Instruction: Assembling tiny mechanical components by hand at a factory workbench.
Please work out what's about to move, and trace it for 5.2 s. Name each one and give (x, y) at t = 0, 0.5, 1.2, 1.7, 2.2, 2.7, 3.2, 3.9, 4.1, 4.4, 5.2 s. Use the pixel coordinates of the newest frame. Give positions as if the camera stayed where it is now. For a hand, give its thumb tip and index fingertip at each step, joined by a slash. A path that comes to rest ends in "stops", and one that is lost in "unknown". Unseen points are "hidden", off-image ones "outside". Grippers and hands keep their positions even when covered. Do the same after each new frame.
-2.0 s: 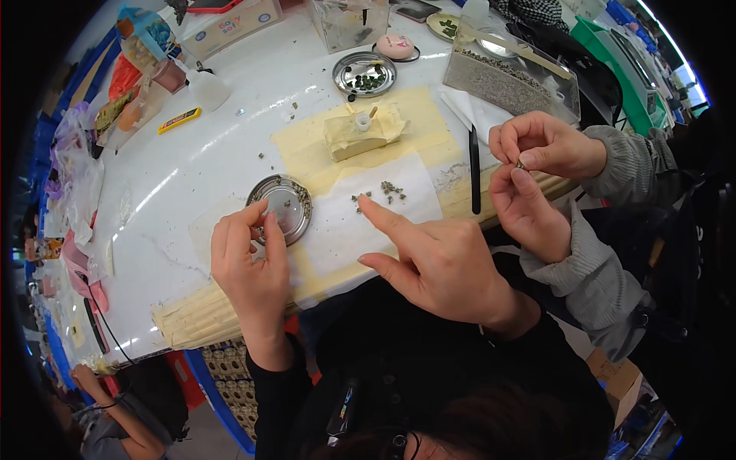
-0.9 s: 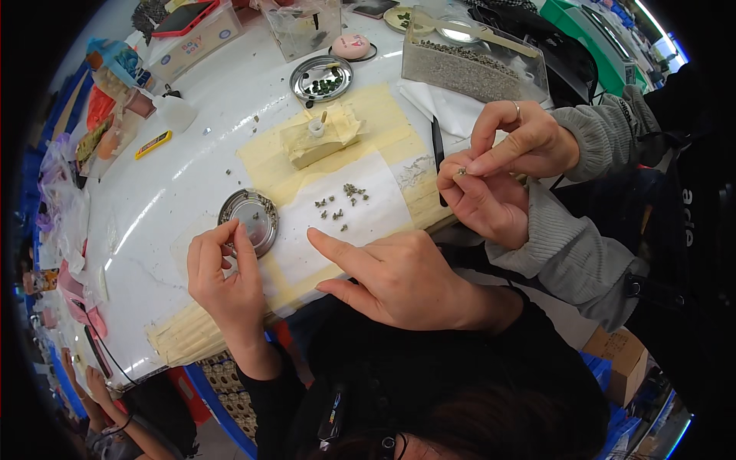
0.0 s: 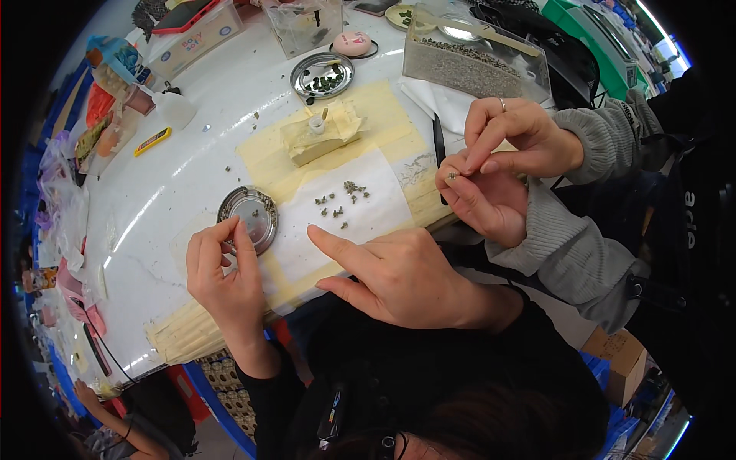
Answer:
tiny metal component: (353, 199) (353, 199) (353, 199) (353, 199) (353, 199) (353, 199) (353, 199) (346, 192) (345, 192) (339, 232) (342, 232)
left hand: (239, 229)/(236, 222) (239, 228)/(236, 221) (416, 206)/(401, 172) (439, 226)/(435, 215) (401, 287)/(383, 297) (370, 262)/(348, 282) (370, 262)/(352, 283) (370, 265)/(348, 285) (359, 261)/(341, 272) (326, 243)/(330, 224) (334, 244)/(334, 227)
right hand: (331, 285)/(315, 229) (326, 291)/(316, 235) (429, 287)/(437, 266) (428, 298)/(436, 275) (389, 262)/(404, 255) (367, 245)/(380, 241) (379, 218)/(381, 208) (358, 206)/(366, 204) (356, 207)/(359, 200) (353, 233)/(348, 216) (355, 235)/(337, 220)

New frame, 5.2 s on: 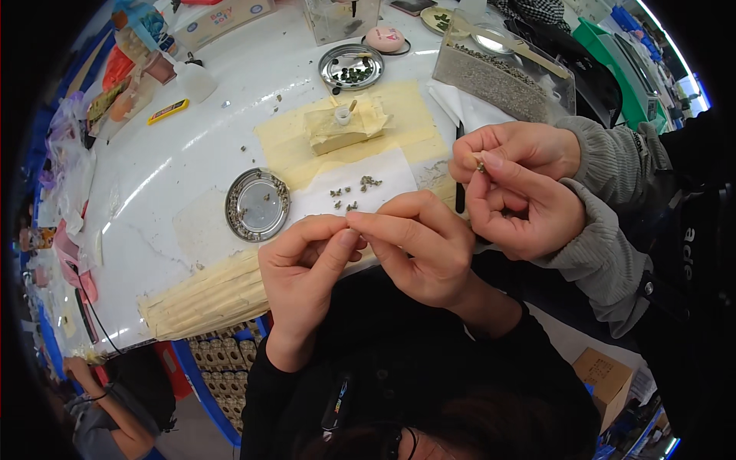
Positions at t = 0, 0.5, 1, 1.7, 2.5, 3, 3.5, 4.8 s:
tiny metal component: (358, 227) (360, 227) (365, 227) (370, 221) (375, 197) (376, 198) (392, 182) (438, 165)
left hand: (347, 238)/(349, 222) (361, 242)/(361, 218) (362, 243)/(362, 217) (364, 236)/(359, 217) (371, 210)/(364, 195) (370, 211)/(363, 197) (384, 198)/(379, 184) (430, 178)/(424, 166)
right hand: (369, 232)/(356, 214) (374, 224)/(374, 213) (371, 221)/(379, 218) (376, 216)/(386, 210) (393, 212)/(391, 199) (392, 212)/(391, 200) (405, 208)/(406, 202) (420, 220)/(423, 218)

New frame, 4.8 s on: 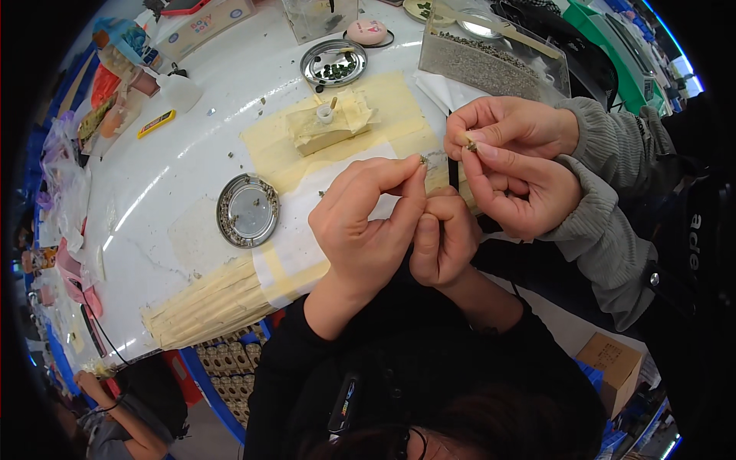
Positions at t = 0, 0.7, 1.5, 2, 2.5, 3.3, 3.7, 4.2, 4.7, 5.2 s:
tiny metal component: (423, 160) (423, 161) (423, 162) (373, 193) (376, 198) (380, 210) (377, 222) (366, 208) (373, 204) (374, 204)
right hand: (410, 217)/(414, 215) (411, 215)/(414, 213) (413, 215)/(416, 215) (388, 210)/(400, 198) (382, 210)/(386, 196) (382, 203)/(391, 197) (380, 212)/(386, 206) (394, 230)/(397, 214) (469, 251)/(425, 231) (468, 236)/(421, 225)

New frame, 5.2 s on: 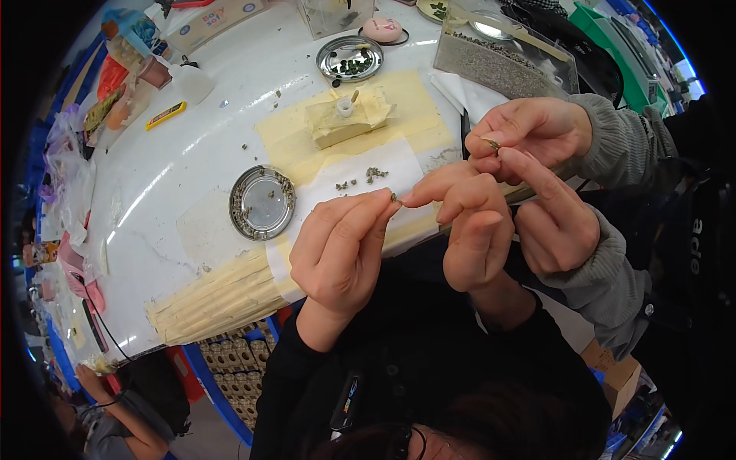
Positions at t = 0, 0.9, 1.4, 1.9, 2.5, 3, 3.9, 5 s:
tiny metal component: (393, 196) (394, 195) (387, 196) (383, 201) (381, 204) (380, 222) (387, 234) (379, 221)
right hand: (489, 226)/(440, 216) (492, 225)/(440, 212) (421, 191)/(408, 182) (401, 209)/(381, 200) (388, 211)/(394, 199) (386, 223)/(392, 213) (394, 240)/(387, 224) (385, 225)/(383, 212)

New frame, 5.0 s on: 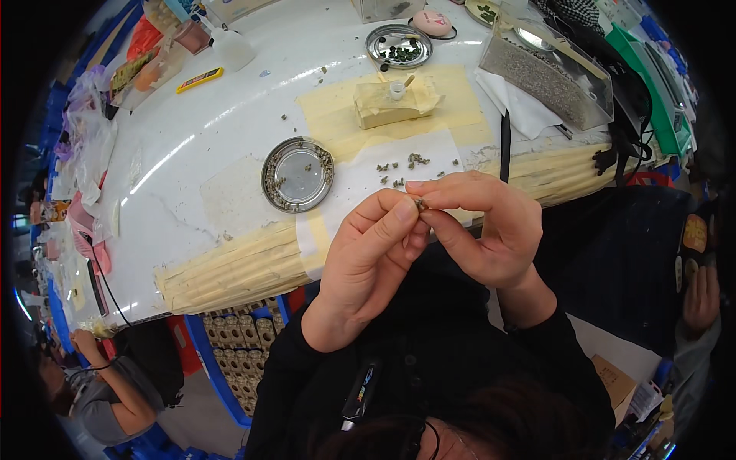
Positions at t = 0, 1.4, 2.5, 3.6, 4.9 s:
clear plastic box of metal parts: (545, 71) (545, 71) (545, 71) (545, 71) (205, 98)
tiny metal component: (421, 205) (421, 204) (418, 204) (440, 174) (440, 174)
right hand: (427, 209)/(429, 195) (431, 207)/(427, 193) (424, 203)/(427, 193) (510, 158)/(513, 151) (303, 34)/(298, 18)

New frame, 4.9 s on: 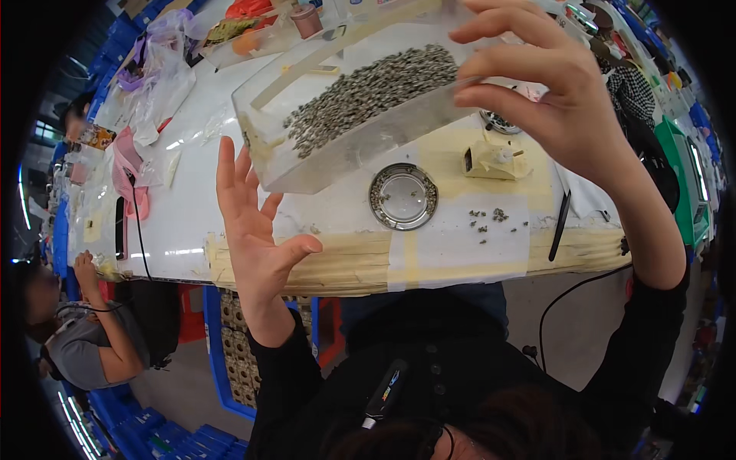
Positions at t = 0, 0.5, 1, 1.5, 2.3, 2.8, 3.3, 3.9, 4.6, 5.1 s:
clear plastic box of metal parts: (357, 98) (284, 148) (290, 149) (287, 146) stops
handful of tiny metal parts: hidden hidden hidden (297, 128) (281, 98) (374, 174) (402, 192) stops
tiny metal component: hidden hidden hidden hidden hidden hidden hidden hidden (428, 210) (446, 217)
left hand: (322, 235)/(228, 143) (292, 212)/(214, 173) (306, 209)/(228, 172) (306, 205)/(228, 173) (274, 205)/(188, 192) (375, 237)/(353, 218) (388, 227)/(380, 216) (385, 208)/(382, 204) (410, 198)/(422, 198) (432, 213)/(446, 205)
right hand: (480, 97)/(482, 82) (359, 128)/(349, 117) (303, 165)/(292, 130) (306, 142)/(302, 140) (294, 119)/(294, 116) (385, 191)/(382, 184) (403, 191)/(401, 187) (437, 224)/(437, 215) (449, 220)/(452, 203) (451, 221)/(456, 208)

